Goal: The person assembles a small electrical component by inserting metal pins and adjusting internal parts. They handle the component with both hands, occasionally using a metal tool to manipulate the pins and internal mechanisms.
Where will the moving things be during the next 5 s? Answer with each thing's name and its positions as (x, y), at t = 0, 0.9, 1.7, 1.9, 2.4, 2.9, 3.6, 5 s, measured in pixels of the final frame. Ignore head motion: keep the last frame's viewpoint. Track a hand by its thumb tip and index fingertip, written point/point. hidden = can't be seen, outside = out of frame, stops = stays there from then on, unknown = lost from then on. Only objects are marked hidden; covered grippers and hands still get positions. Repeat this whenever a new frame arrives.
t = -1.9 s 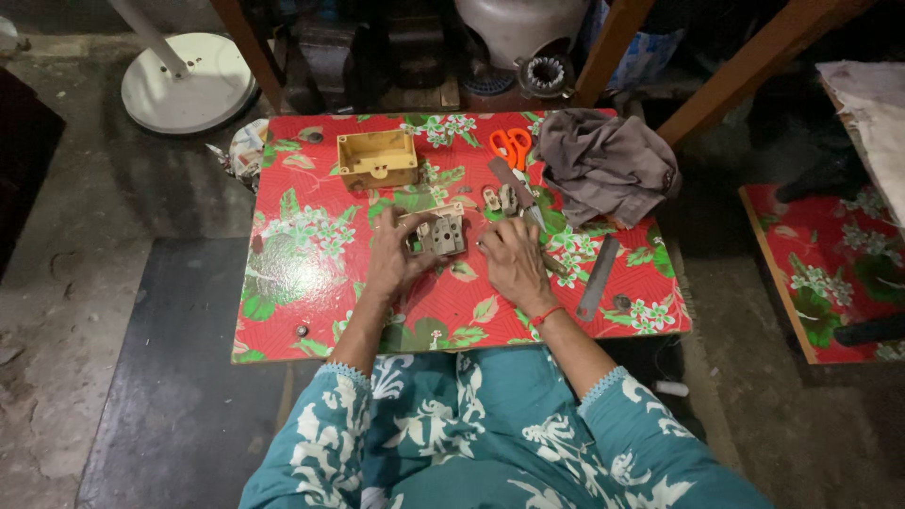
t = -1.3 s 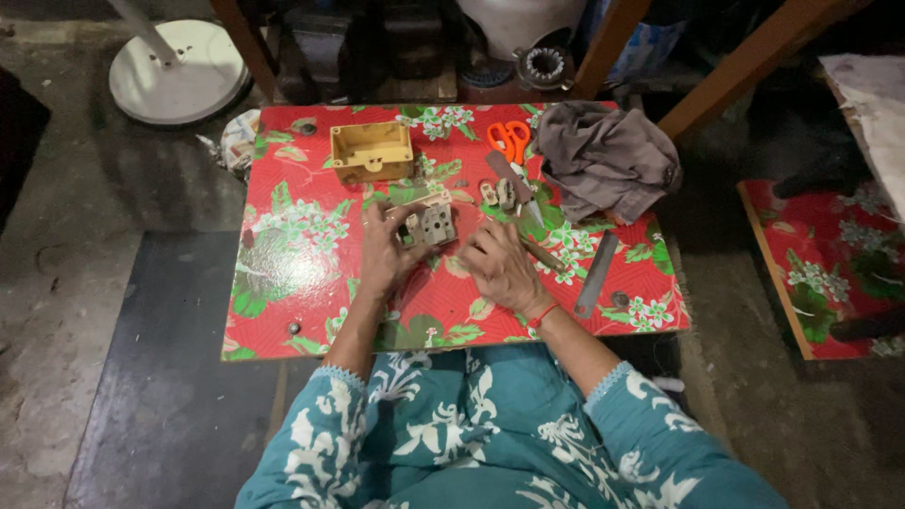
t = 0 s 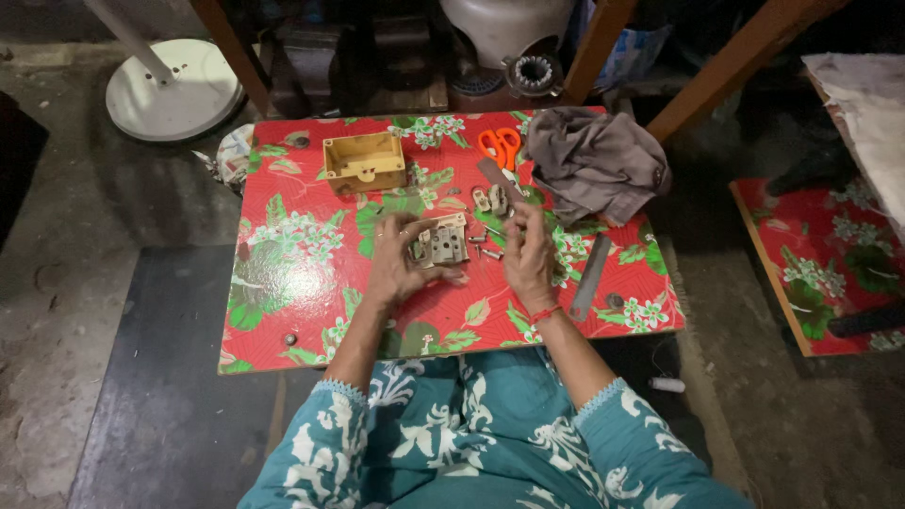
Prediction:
small metal pin: hidden hidden hidden hidden (483, 225) (457, 240) (451, 241) hidden
left hand: (453, 276)/(432, 227) (469, 251)/(440, 240) (454, 233)/(439, 226) (455, 234)/(442, 230) (429, 219)/(448, 218) (423, 219)/(451, 230) (420, 218)/(458, 231) (431, 221)/(461, 232)
right hand: (508, 220)/(516, 206) (477, 246)/(481, 239) (480, 247)/(477, 232) (483, 247)/(479, 240) (490, 227)/(493, 223) (470, 243)/(467, 234) (456, 246)/(456, 241) (461, 231)/(456, 232)

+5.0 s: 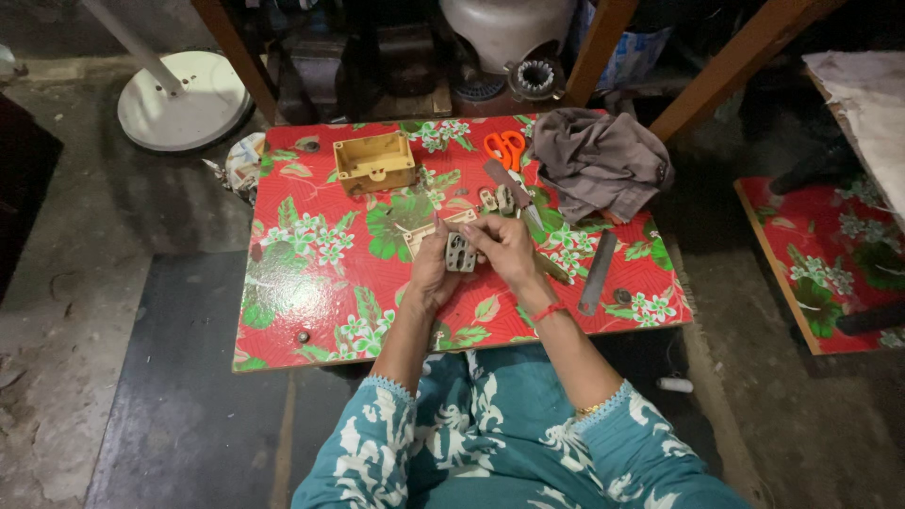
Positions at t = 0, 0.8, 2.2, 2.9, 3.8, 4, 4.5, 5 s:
grey ceramic socket block: (460, 253) (447, 245) (469, 244) (472, 238) (466, 240) stops
left hand: (436, 221)/(466, 232) (423, 216)/(449, 213) (452, 221)/(463, 225) (456, 230)/(458, 225) (456, 231)/(455, 225) (456, 233)/(455, 227) (460, 236)/(462, 229) (457, 238)/(461, 233)
right hand: (466, 230)/(461, 231) (537, 215)/(533, 212) (484, 234)/(484, 233) (491, 236)/(487, 214) (487, 240)/(484, 223) (486, 244)/(480, 226) (486, 244)/(489, 226) (488, 245)/(488, 224)

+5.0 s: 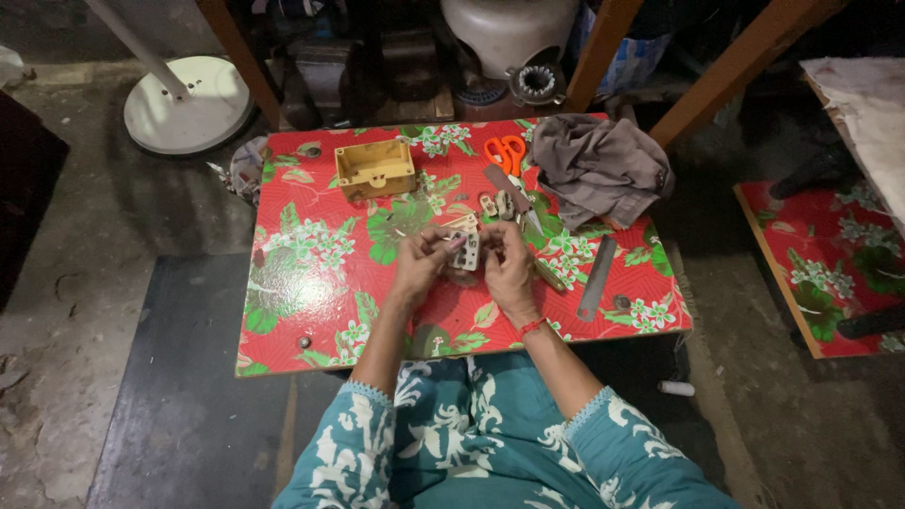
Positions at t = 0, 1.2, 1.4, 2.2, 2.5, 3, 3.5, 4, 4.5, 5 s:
right hand: (488, 250)/(488, 229) (474, 246)/(485, 248) (475, 246)/(483, 245) (480, 247)/(481, 236) (481, 243)/(478, 237) (477, 251)/(482, 231) (475, 246)/(483, 240) (472, 241)/(486, 235) (479, 237)/(482, 234) (490, 232)/(480, 234)

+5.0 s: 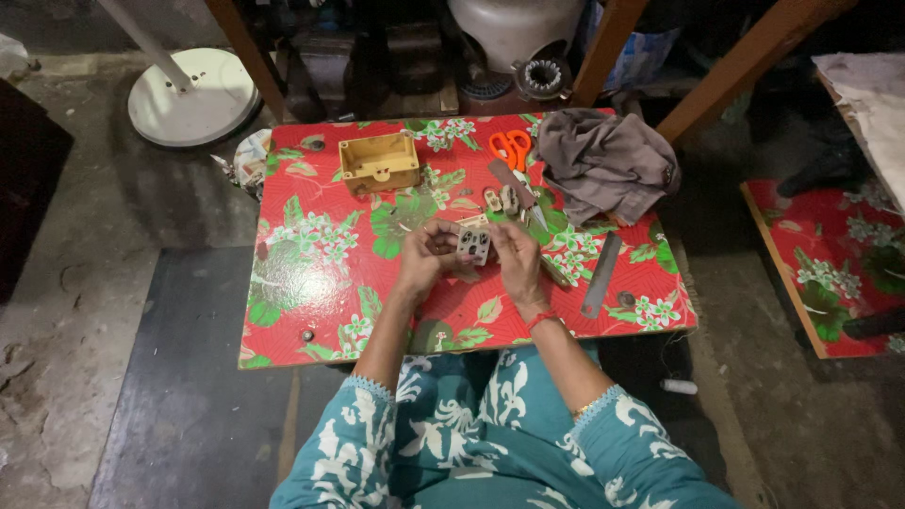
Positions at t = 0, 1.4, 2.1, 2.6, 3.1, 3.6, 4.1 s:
grey ceramic socket block: (474, 246) (471, 256) (475, 246) (485, 246) (490, 257) (484, 259) (487, 264)
left hand: (465, 254)/(462, 232) (462, 240)/(463, 241) (458, 231)/(458, 242) (473, 225)/(475, 235) (486, 234)/(489, 234) (477, 237)/(474, 239) (452, 244)/(428, 223)
right hand: (495, 228)/(485, 230) (479, 238)/(482, 240) (495, 235)/(474, 236) (503, 237)/(484, 222) (502, 231)/(485, 230) (511, 234)/(489, 240) (497, 264)/(495, 249)

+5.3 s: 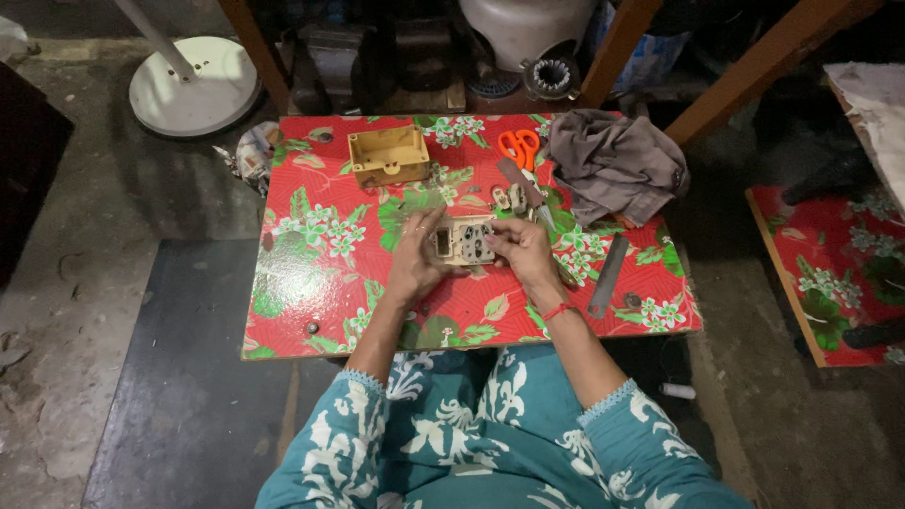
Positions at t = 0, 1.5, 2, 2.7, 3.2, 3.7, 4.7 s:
grey ceramic socket block: (477, 242) (481, 233) (478, 232) (478, 232) (487, 230) (501, 211) (484, 236)
left hand: (464, 277)/(442, 204) (453, 246)/(432, 208) (445, 235)/(451, 214) (442, 230)/(456, 217) (440, 232)/(453, 218) (439, 230)/(452, 215) (433, 226)/(447, 215)
right hand: (488, 238)/(487, 224) (490, 230)/(489, 220) (488, 228)/(486, 212) (479, 239)/(479, 212) (482, 249)/(495, 205) (499, 230)/(518, 198) (466, 252)/(481, 217)

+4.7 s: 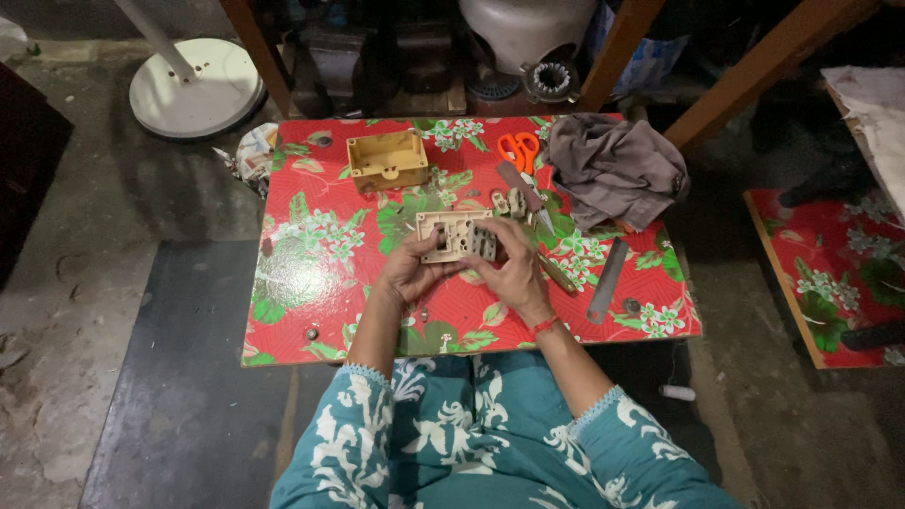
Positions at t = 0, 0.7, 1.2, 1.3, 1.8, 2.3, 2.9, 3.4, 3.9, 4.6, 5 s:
left hand: (433, 232)/(448, 221) (433, 230)/(454, 220) (436, 228)/(459, 225) (432, 228)/(461, 226) (423, 218)/(461, 228) (417, 216)/(459, 226) (421, 219)/(457, 228) (431, 224)/(456, 221) (446, 239)/(454, 217) stops
right hand: (466, 259)/(481, 224) (481, 255)/(481, 204) (504, 235)/(469, 221) (504, 236)/(468, 231) (505, 242)/(462, 245) (508, 237)/(456, 238) (498, 244)/(459, 249) (499, 237)/(451, 229) (468, 254)/(478, 209) (469, 259)/(480, 213) (475, 244)/(492, 204)

